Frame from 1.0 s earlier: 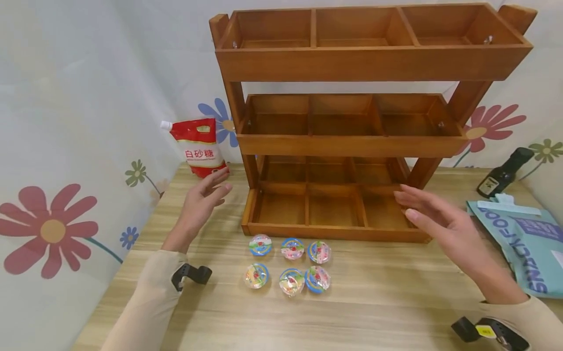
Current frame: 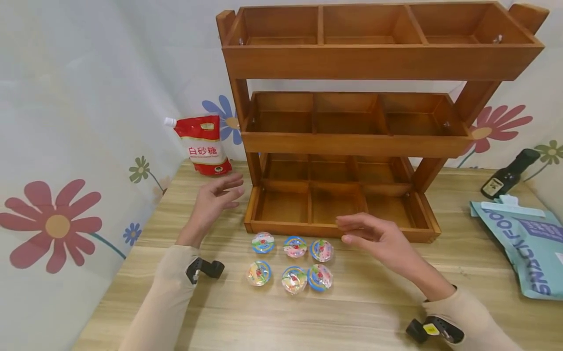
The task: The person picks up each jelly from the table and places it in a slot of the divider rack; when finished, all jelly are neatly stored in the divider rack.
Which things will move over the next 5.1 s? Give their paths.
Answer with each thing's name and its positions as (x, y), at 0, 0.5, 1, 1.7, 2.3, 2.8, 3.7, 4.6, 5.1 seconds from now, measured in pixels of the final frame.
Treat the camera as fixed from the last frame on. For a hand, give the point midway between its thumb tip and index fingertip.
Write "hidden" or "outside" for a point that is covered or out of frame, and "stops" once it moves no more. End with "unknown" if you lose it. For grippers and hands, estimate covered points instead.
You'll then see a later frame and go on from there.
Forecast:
pink jelly cup: (322, 251) (322, 251) (322, 251) (322, 251) (322, 251) (323, 246) (299, 215) (281, 202) (275, 199)
left hand: (238, 183) (245, 189) (248, 193) stops
right hand: (334, 229) (321, 237) (320, 242) (315, 247) (314, 247) (315, 243) (292, 214) (273, 200) (269, 197)

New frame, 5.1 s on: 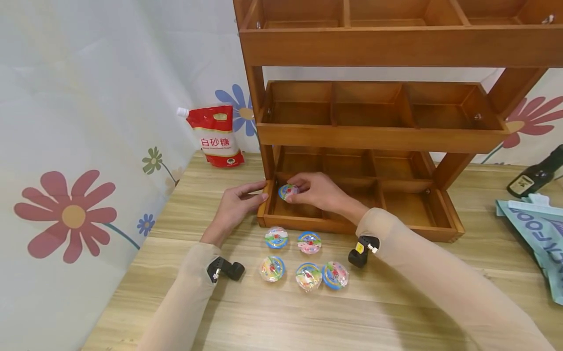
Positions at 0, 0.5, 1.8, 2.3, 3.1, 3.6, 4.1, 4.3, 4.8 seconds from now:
right hand: (282, 191) (279, 190) (283, 186) (296, 191) (309, 208) (305, 219) (304, 231) (302, 234) (300, 240)

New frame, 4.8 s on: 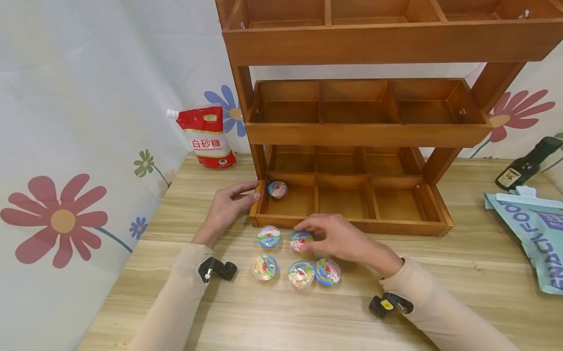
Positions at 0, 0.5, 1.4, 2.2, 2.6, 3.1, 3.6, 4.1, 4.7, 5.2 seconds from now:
pink jelly cup: (301, 242) (301, 242) (300, 239) (299, 233) (295, 221) (291, 206) (286, 199) (282, 200) (280, 202) (279, 204)
right hand: (292, 238) (290, 242) (290, 240) (289, 232) (285, 221) (280, 206) (275, 198) (271, 198) stops

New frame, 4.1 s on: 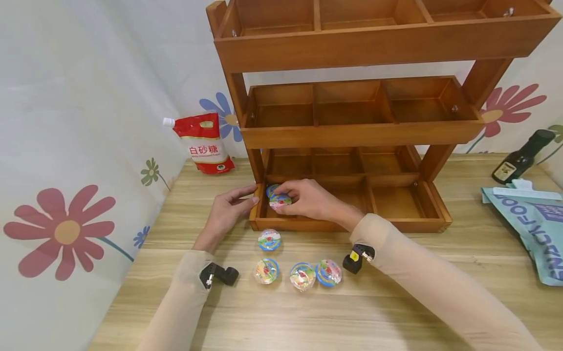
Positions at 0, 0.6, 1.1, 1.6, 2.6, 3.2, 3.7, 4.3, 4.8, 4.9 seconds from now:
right hand: (270, 202) (268, 203) (267, 205) (268, 206) (277, 202) (293, 211) (305, 233) (312, 251) (312, 262) (313, 265)

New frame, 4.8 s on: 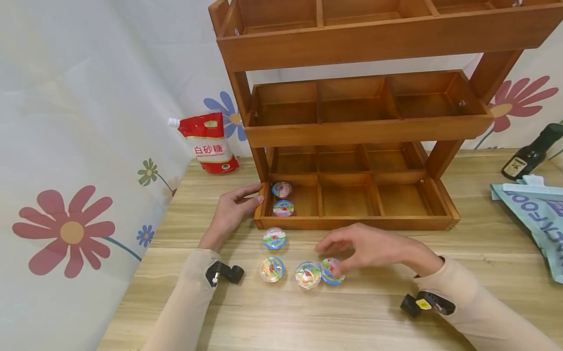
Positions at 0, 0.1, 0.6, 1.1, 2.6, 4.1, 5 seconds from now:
pink jelly cup: (333, 271) (333, 271) (332, 271) (332, 271) (331, 261) (327, 195) (329, 187)
right hand: (318, 260) (319, 264) (321, 269) (319, 271) (322, 263) (320, 195) (323, 186)

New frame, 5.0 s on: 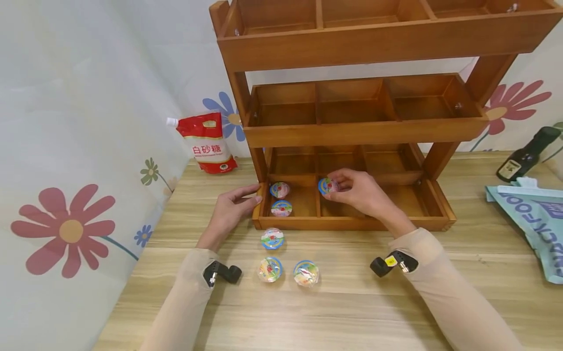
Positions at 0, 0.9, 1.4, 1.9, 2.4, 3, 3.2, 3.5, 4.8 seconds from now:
right hand: (321, 187) (323, 188) (322, 190) (322, 189) (326, 188) (318, 203) (314, 211) (306, 231) (296, 273)

